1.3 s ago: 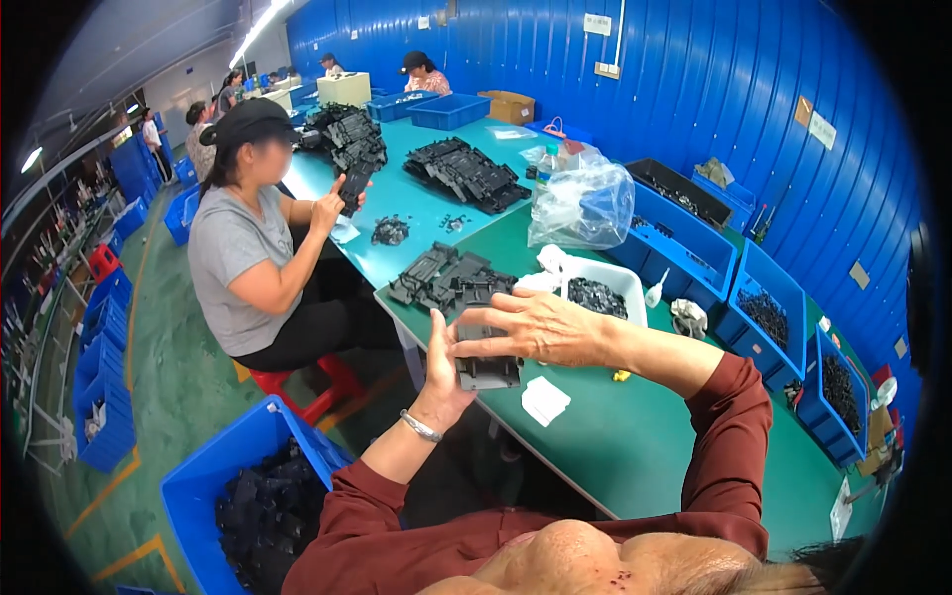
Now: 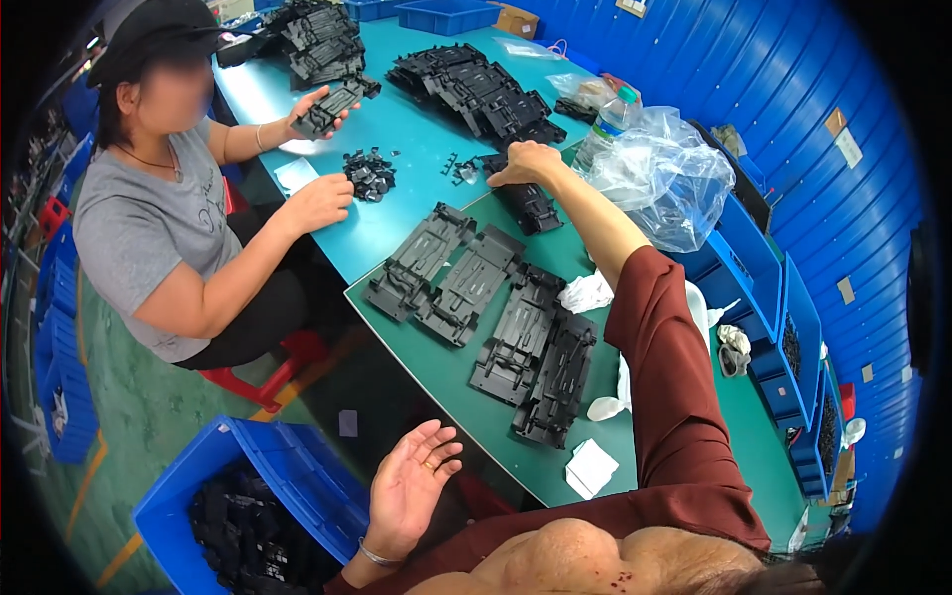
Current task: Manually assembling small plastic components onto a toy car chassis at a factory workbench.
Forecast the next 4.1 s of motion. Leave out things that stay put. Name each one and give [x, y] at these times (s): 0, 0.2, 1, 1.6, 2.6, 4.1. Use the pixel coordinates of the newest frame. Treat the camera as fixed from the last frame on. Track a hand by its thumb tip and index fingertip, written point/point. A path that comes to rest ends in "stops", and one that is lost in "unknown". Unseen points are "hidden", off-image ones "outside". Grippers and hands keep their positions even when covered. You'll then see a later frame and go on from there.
dark blue water bottle: hidden hidden [801, 591] [801, 591] [794, 592] [753, 560]
left hand: [406, 441]/[437, 425] [402, 441]/[432, 428] [476, 495]/[498, 483] [624, 569]/[651, 554] [638, 576]/[682, 568] [731, 577]/[763, 502]
right hand: [495, 186]/[516, 163] [502, 182]/[522, 163] [887, 391]/[874, 404] [762, 590]/[756, 594] [782, 577]/[773, 593] [664, 556]/[717, 499]

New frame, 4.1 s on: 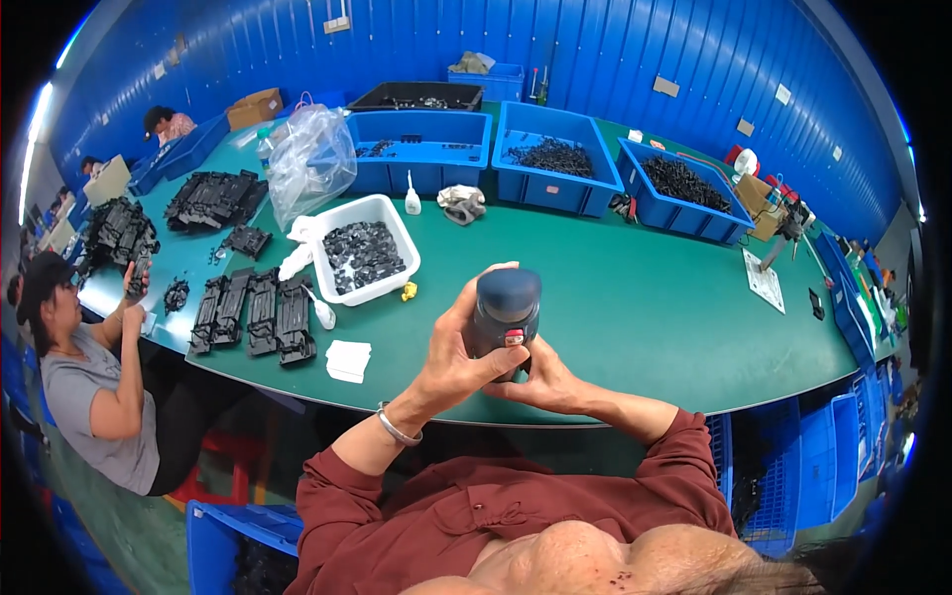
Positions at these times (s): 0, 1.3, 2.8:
dark blue water bottle: [506, 320] [618, 365] [645, 372]
left hand: [527, 357]/[505, 270] [627, 457]/[618, 367] [648, 493]/[671, 419]

